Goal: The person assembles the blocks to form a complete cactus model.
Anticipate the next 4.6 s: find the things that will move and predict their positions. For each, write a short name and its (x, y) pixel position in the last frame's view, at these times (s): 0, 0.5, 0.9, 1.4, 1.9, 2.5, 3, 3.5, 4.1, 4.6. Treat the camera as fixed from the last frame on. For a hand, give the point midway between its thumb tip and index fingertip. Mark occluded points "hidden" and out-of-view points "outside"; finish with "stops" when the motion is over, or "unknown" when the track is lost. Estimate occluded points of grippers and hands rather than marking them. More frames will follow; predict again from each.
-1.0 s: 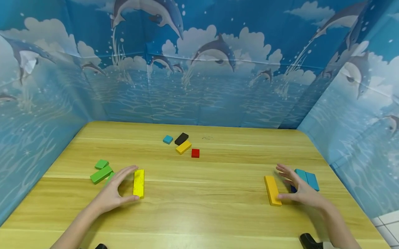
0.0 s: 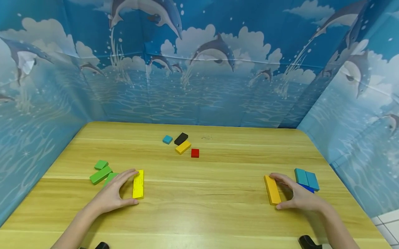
long yellow block: (138, 184) (139, 184) (142, 184) (165, 185) (194, 199) (212, 211) (216, 215) stops
long orange block: (272, 190) (272, 189) (272, 188) hidden hidden (272, 188) (272, 188) (272, 188) (266, 182) (240, 173)
left hand: (145, 186) (146, 187) (149, 187) (171, 189) (201, 201) (218, 214) (223, 218) stops

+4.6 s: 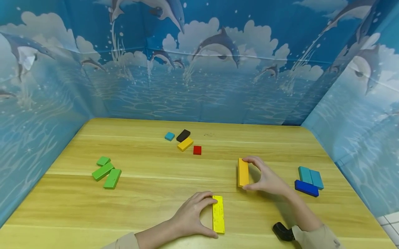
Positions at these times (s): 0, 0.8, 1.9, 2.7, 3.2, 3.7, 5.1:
long orange block: (243, 172) (219, 177) (218, 178) (217, 180) stops
left hand: (225, 217) (224, 218) (225, 215) (224, 211) (224, 210) (222, 197) unknown
right hand: (249, 173) (224, 178) (224, 174) (223, 176) (222, 177) (222, 177) (219, 151)

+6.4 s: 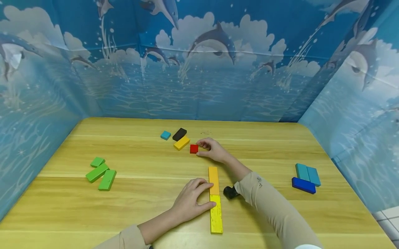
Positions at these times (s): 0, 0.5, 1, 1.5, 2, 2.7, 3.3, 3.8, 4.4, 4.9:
small red square block: (194, 149) (194, 149) (196, 149) (205, 152) (213, 159) (212, 161) stops
right hand: (203, 149) (202, 149) (205, 149) (214, 153) (222, 160) (221, 159) (222, 161) stops

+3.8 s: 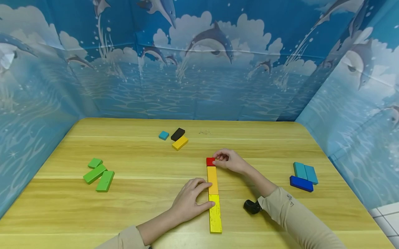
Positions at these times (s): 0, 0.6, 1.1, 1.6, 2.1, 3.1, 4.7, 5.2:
right hand: (220, 161) (220, 162) (220, 161) (227, 151) (248, 151) (300, 169) (313, 186) (313, 186)

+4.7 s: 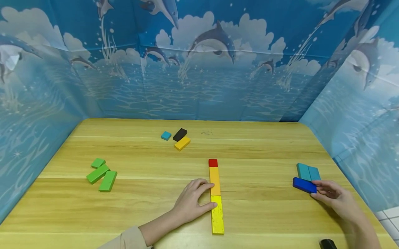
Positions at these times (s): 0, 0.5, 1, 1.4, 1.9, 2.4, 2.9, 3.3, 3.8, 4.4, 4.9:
dark blue block: (305, 185) (304, 185) (304, 185) (298, 182) (267, 173) (246, 172) (232, 174) (229, 175) stops
right hand: (317, 188) (316, 188) (317, 189) (311, 185) (281, 175) (259, 173) (245, 175) (241, 175) stops

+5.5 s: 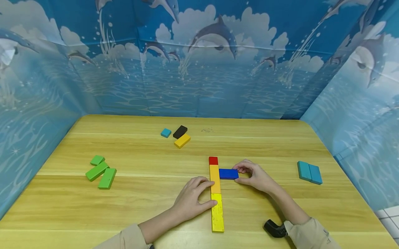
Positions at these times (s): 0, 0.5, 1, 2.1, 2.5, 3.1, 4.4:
right hand: (240, 175) (243, 172) (275, 160) (330, 169) (331, 172) (328, 174) (325, 173)

